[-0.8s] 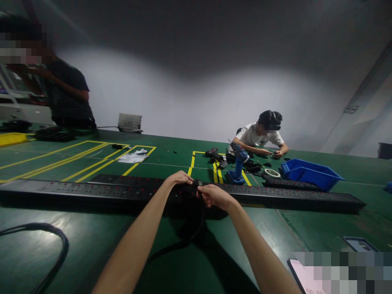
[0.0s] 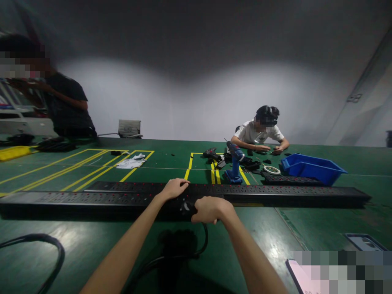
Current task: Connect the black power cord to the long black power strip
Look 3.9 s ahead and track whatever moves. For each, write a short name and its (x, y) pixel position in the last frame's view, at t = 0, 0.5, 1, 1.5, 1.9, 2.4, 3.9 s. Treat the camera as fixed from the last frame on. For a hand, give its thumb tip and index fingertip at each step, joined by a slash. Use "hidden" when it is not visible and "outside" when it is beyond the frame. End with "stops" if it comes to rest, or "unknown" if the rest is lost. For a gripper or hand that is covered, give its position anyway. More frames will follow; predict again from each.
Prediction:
black power cord with plug: (206, 241) (201, 259) (202, 255) stops
left hand: (188, 184)/(190, 182) (188, 184)/(190, 182) (190, 183)/(190, 183) (190, 182)/(189, 183) (189, 182)/(188, 184) (185, 182)/(188, 182) (181, 203)/(186, 198)
right hand: (195, 220)/(205, 223) (187, 233)/(200, 232) (237, 177)/(238, 180) (238, 178)/(240, 185) (239, 178)/(241, 186) (236, 178)/(237, 186) (226, 178)/(227, 181)

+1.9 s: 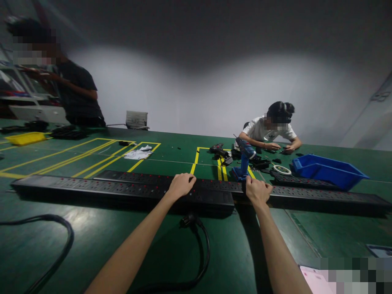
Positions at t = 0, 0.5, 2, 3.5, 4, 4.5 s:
black power cord with plug: (209, 252) (209, 252) (209, 252) (175, 221) (181, 222) (187, 224)
left hand: (196, 178)/(195, 178) (192, 177)/(194, 177) (189, 198)/(194, 194) (198, 179)/(201, 171) (199, 181)/(203, 173) (200, 181)/(204, 174)
right hand: (249, 176)/(249, 184) (246, 176)/(245, 184) (235, 176)/(235, 179) (234, 178)/(235, 183) stops

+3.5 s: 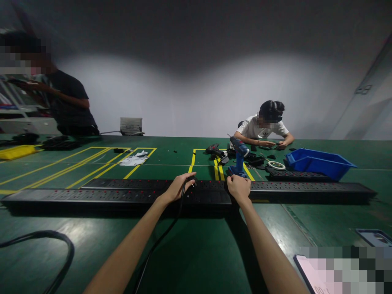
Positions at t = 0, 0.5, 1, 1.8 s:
black power cord with plug: (174, 223) (180, 224) (186, 225) (185, 225)
right hand: (230, 176)/(231, 181) (230, 177)/(231, 181) (230, 177)/(231, 182) (218, 165)/(217, 169)

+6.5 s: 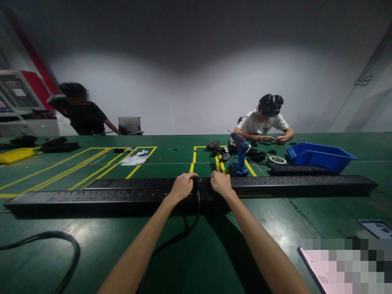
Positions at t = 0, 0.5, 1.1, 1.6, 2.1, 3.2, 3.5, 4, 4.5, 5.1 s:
right hand: (215, 175)/(213, 176) (214, 176)/(213, 178) (214, 175)/(213, 177) (213, 176)/(213, 178) (208, 174)/(205, 174) (201, 187)/(197, 178) (200, 187)/(197, 178) (200, 184)/(194, 179) stops

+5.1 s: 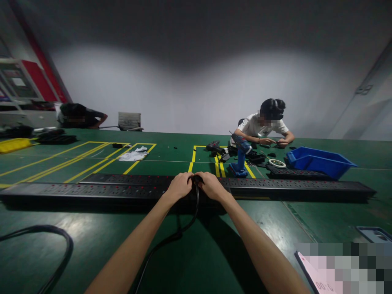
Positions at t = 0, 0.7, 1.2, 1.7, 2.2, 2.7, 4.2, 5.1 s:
black power cord with plug: (192, 222) (210, 218) (212, 215) (202, 209) (222, 236) (230, 248) stops
right hand: (200, 183)/(195, 176) (199, 182)/(197, 169) (202, 177)/(198, 166) (199, 176)/(195, 173) (215, 199)/(204, 189) (223, 202)/(214, 198) (240, 172)/(242, 177) (237, 172)/(238, 177)

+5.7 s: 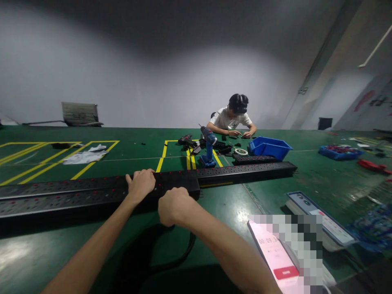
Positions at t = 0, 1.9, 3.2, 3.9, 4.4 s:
black power cord with plug: (189, 248) (197, 247) (164, 216) stops
right hand: (165, 216)/(166, 210) (188, 212)/(180, 213) (158, 172)/(163, 173) unknown

